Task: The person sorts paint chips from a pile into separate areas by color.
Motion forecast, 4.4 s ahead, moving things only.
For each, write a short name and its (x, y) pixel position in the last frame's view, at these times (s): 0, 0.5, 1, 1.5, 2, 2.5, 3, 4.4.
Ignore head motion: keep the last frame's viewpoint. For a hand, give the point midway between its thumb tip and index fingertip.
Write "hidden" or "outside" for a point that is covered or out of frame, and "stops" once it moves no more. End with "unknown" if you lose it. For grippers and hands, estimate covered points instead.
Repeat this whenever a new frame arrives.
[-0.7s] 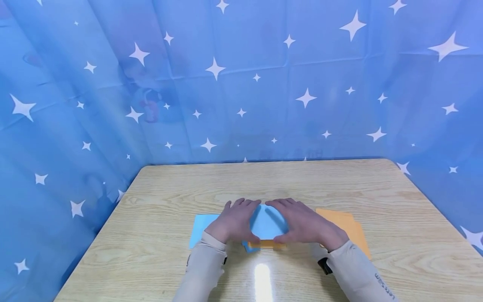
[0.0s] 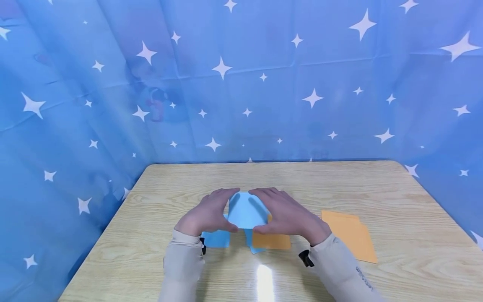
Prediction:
light blue paint chip: (248, 211) (227, 208) (212, 210) (209, 219) (211, 223) (209, 229) stops
left hand: (245, 210) (225, 208) (211, 213) (209, 222) (211, 226) (212, 225) (217, 214) (240, 209)
right hand: (257, 211) (238, 208) (223, 211) (219, 219) (220, 225) (219, 229) (234, 208) (290, 200)

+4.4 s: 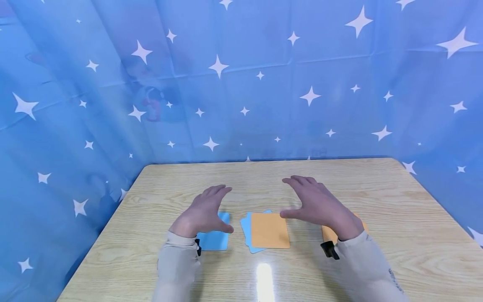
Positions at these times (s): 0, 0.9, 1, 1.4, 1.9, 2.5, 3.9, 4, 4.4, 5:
orange paint chip: (270, 231) (270, 231) (270, 231) (269, 230) (269, 225) (281, 214) (349, 230) (350, 232) stops
left hand: (238, 209) (265, 231) (265, 232) (266, 231) (268, 225) (276, 215) (342, 229) (345, 232) (347, 236) (312, 219)
right hand: (288, 198) (279, 231) (278, 232) (279, 232) (279, 225) (288, 214) (352, 230) (354, 232) (355, 237) (341, 221)

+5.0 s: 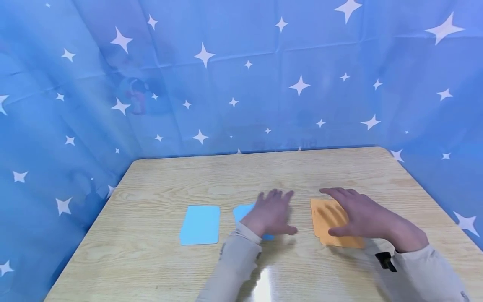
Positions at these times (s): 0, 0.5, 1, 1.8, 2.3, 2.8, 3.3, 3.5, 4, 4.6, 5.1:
light blue paint chip: (243, 214) (243, 214) (243, 214) (254, 224) (255, 222) (256, 218) (248, 211) (238, 213) (218, 220) (207, 228) (209, 229)
left hand: (302, 210) (244, 206) (251, 222) (254, 224) (255, 220) (252, 216) (241, 212) (233, 212) (213, 217) (204, 226) (204, 229)
right hand: (330, 211) (290, 202) (263, 219) (265, 223) (262, 220) (261, 215) (251, 210) (242, 210) (222, 214) (213, 225) (215, 229)

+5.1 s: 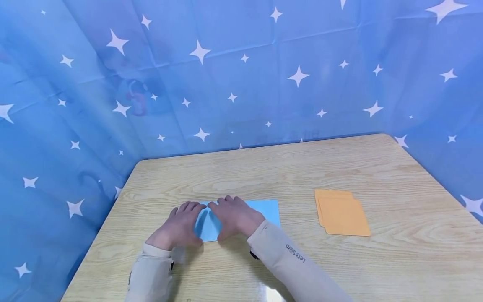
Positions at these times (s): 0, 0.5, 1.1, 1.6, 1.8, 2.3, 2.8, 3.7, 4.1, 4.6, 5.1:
left hand: (209, 225) (225, 208) (252, 200) (260, 214) (261, 220) (263, 220) stops
right hand: (219, 224) (243, 200) (287, 187) (281, 210) (276, 217) (274, 220) stops

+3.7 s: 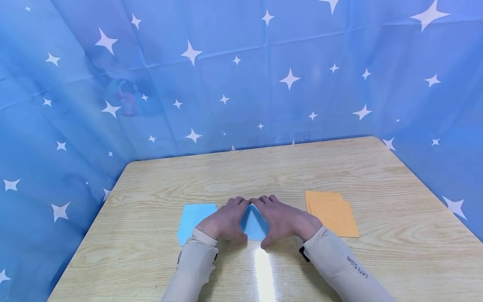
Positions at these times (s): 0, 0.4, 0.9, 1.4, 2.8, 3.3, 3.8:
light blue paint chip: (254, 222) (254, 222) (256, 222) (255, 219) (222, 201) (201, 206) (196, 215)
left hand: (254, 220) (255, 220) (257, 221) (257, 220) (226, 200) (206, 206) (203, 215)
right hand: (261, 223) (263, 220) (264, 219) (262, 220) (234, 198) (214, 204) (210, 214)

